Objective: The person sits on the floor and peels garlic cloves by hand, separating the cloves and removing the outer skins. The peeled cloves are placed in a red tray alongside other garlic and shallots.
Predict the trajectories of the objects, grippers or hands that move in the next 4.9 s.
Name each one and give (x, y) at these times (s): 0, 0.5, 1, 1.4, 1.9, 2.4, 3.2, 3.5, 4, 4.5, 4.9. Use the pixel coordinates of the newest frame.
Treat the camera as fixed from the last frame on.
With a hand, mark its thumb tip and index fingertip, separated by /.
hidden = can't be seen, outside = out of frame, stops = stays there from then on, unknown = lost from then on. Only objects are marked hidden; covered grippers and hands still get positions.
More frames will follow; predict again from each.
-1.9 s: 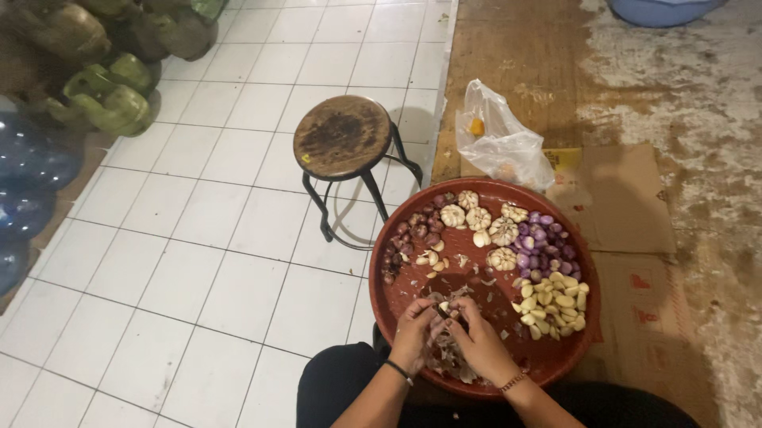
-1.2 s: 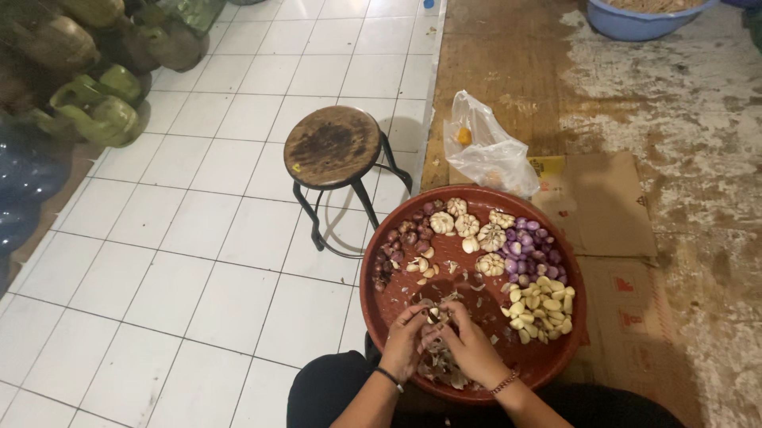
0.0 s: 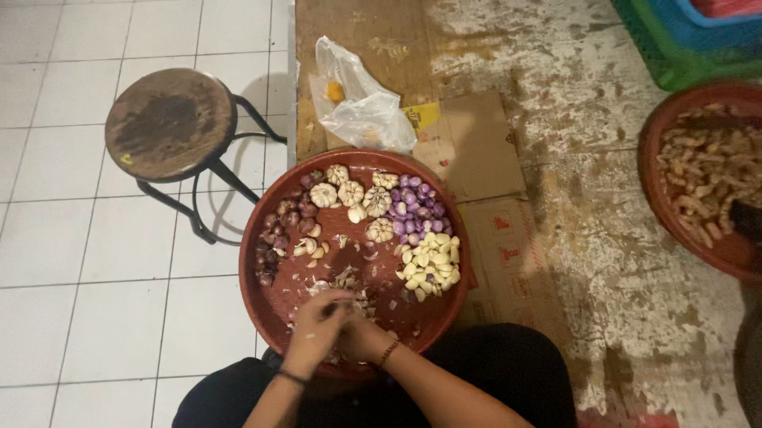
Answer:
black and blue knife: hidden hidden (331, 321) (330, 317) (318, 321) (322, 326) (318, 324) (323, 316) (331, 308) (338, 345) (338, 337)
garlic clove: hidden hidden hidden (300, 248) (294, 307) (304, 305) (307, 309) (314, 308) (313, 302) (309, 301) (316, 298)
left hand: (344, 305)/(351, 297) (391, 265)/(388, 256) (325, 247)/(328, 243) (297, 250)/(299, 240) (286, 314)/(288, 303) (303, 317)/(304, 307) (313, 318)/(311, 314) (316, 317)/(315, 310) (312, 315)/(310, 311) (303, 316)/(307, 305) (310, 306)/(319, 289)
right hand: (328, 336)/(322, 310) (321, 333)/(314, 315) (329, 328)/(319, 314) (329, 325)/(315, 306) (316, 327)/(314, 302) (317, 332)/(311, 308) (309, 327)/(311, 314) (313, 319)/(316, 311) (321, 312)/(321, 312) (316, 307)/(312, 311) (324, 296)/(319, 301)

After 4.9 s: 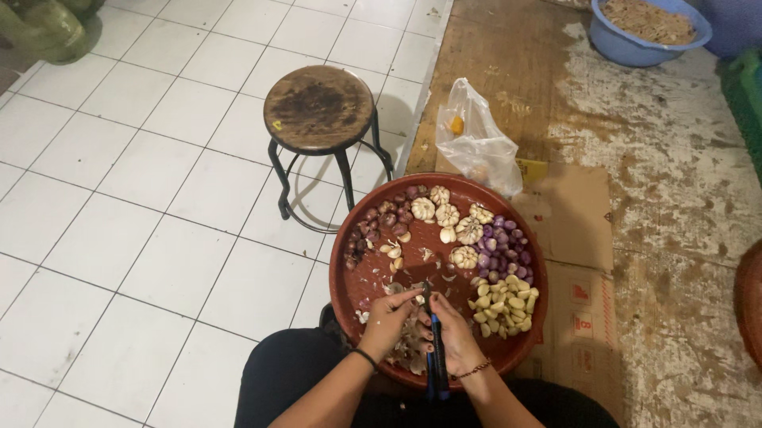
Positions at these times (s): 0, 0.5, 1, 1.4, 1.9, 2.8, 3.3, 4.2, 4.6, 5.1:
black and blue knife: (437, 339) (434, 341) (437, 338) (445, 369) (447, 371) (441, 366) (431, 350) (426, 350) (430, 361) (430, 360)
garlic clove: (419, 298) (417, 299) (391, 284) (409, 292) (409, 292) (406, 293) (403, 290) (403, 293) (404, 299) (402, 301)
left hand: (413, 303)/(423, 291) (415, 303)/(421, 292) (389, 286)/(398, 280) (402, 293)/(408, 287) (403, 294)/(408, 288) (398, 296)/(404, 288) (400, 297)/(401, 288) stops
right hand: (434, 298)/(427, 301) (430, 301)/(421, 304) (429, 300)/(423, 300) (415, 312)/(412, 291) (415, 312)/(412, 295) (416, 306)/(413, 291) (415, 307)/(408, 292) (415, 309)/(408, 293) (415, 319)/(409, 301) (414, 315)/(407, 300)

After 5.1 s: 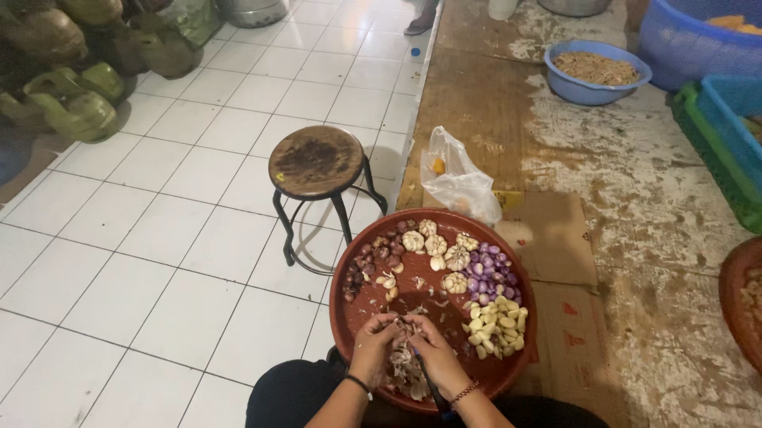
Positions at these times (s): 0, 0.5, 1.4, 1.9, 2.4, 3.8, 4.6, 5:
black and blue knife: (429, 377) (417, 334) (431, 383) (434, 388) (423, 329) (407, 348) (424, 365) (433, 375)
garlic clove: (399, 322) (398, 317) (401, 315) (399, 316) (400, 315) (395, 303) hidden hidden
left hand: (396, 322)/(396, 315) (394, 321)/(395, 314) (393, 320)/(395, 313) (390, 317)/(391, 309) (390, 318)/(394, 311) (392, 310)/(398, 302) (469, 287)/(469, 282) (392, 292)/(390, 289)
right hand: (410, 333)/(403, 320) (407, 333)/(404, 317) (411, 327)/(408, 313) (404, 335)/(400, 317) (414, 330)/(407, 315) (396, 353)/(399, 333) (404, 355)/(399, 337) (429, 328)/(425, 316)

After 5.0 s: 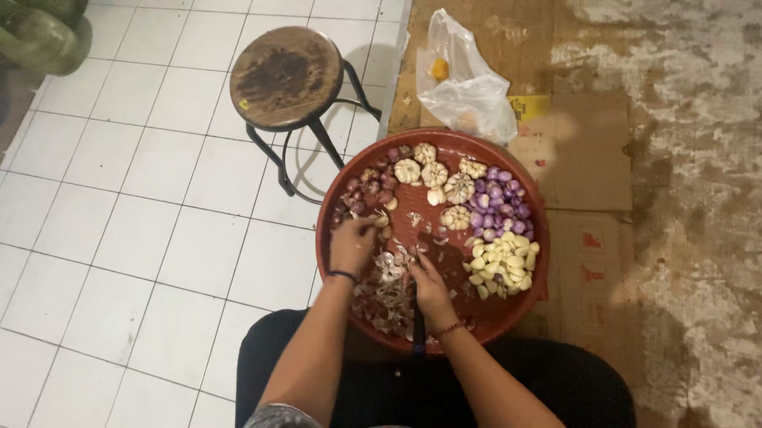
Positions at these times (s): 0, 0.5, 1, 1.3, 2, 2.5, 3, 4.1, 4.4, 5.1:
black and blue knife: (418, 311) (422, 316) (394, 283) (384, 295) (385, 284) (388, 283) (414, 335) stops
garlic clove: (379, 221) (382, 228) (367, 270) (363, 273) (372, 272) (375, 274) (376, 273) (371, 266) stops
left hand: (373, 227)/(372, 222) (384, 232)/(386, 223) (366, 277)/(368, 263) (361, 273)/(365, 264) (370, 272)/(373, 263) (371, 275)/(374, 266) (372, 273)/(380, 265) (368, 270)/(372, 262) (367, 271)/(371, 263) (365, 265)/(370, 256)
right hand: (413, 265)/(412, 250) (412, 263)/(406, 253) (384, 290)/(379, 265) (376, 301)/(370, 277) (377, 286)/(378, 266) (379, 285)/(380, 272) (381, 281)/(380, 279) (381, 287)/(379, 266) (385, 285)/(381, 270) (382, 280)/(378, 264)

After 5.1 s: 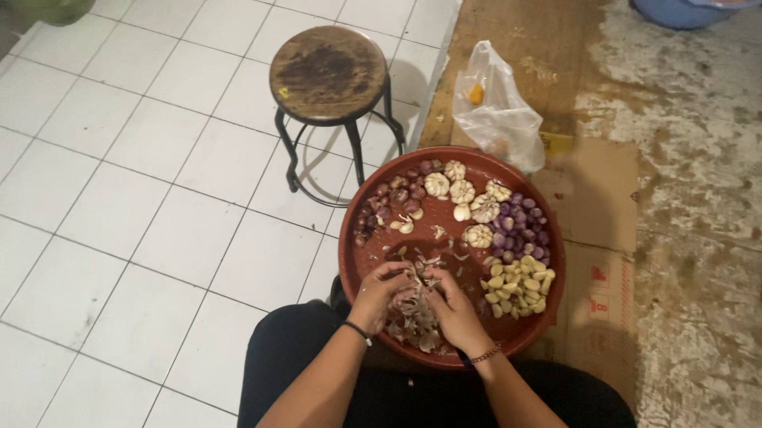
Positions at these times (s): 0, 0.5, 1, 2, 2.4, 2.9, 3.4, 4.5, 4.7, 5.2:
black and blue knife: (460, 352) (469, 352) (430, 293) (451, 331) (451, 336) (456, 349) (453, 344) (458, 357) (455, 350) (446, 330)
garlic clove: (416, 273) (405, 272) (414, 279) (418, 277) (415, 276) (416, 279) (416, 278) (419, 278) (416, 275) (439, 277)
left hand: (408, 275)/(411, 266) (405, 276)/(407, 264) (411, 285)/(413, 272) (416, 286)/(414, 277) (414, 284)/(413, 272) (416, 285)/(415, 275) (416, 283)/(415, 275) (414, 284)/(414, 276) (414, 281)/(414, 274) (439, 281)/(445, 272)
right hand: (428, 290)/(424, 275) (433, 294)/(430, 281) (425, 297)/(425, 276) (438, 285)/(428, 273) (431, 289)/(424, 278) (428, 294)/(423, 282) (430, 291)/(427, 275) (424, 293)/(424, 276) (431, 289)/(428, 275) (406, 316)/(403, 301)

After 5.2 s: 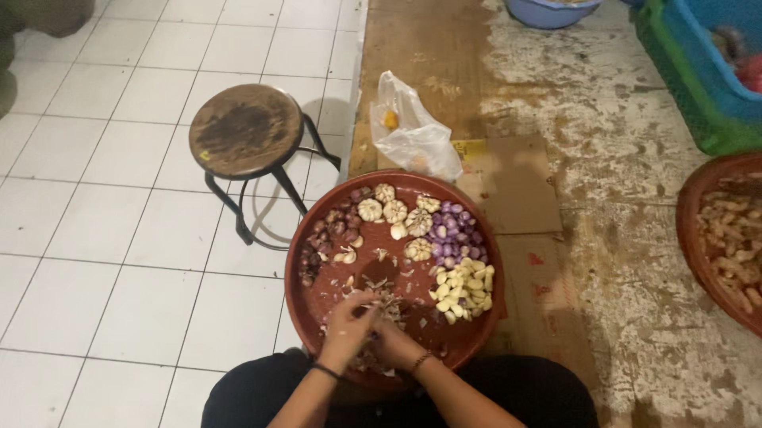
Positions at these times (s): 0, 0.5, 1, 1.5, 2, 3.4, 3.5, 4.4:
black and blue knife: (391, 355) (380, 338) (371, 321) (386, 345) (400, 368) (358, 317) (356, 317) hidden
garlic clove: hidden hidden hidden (347, 269) (338, 314) (357, 310) stops
left hand: (376, 308)/(380, 298) (454, 271)/(447, 263) (369, 243)/(368, 237) (346, 271)/(352, 264) (337, 321)/(334, 310) (346, 308)/(347, 301) (346, 308)/(348, 301) (359, 317)/(360, 312)
right hand: (359, 347)/(355, 332) (363, 340)/(362, 332) (364, 330)/(357, 300) (360, 328)/(351, 321) (369, 315)/(366, 303) (358, 325)/(355, 304) (358, 325)/(356, 305) (360, 315)/(363, 309)

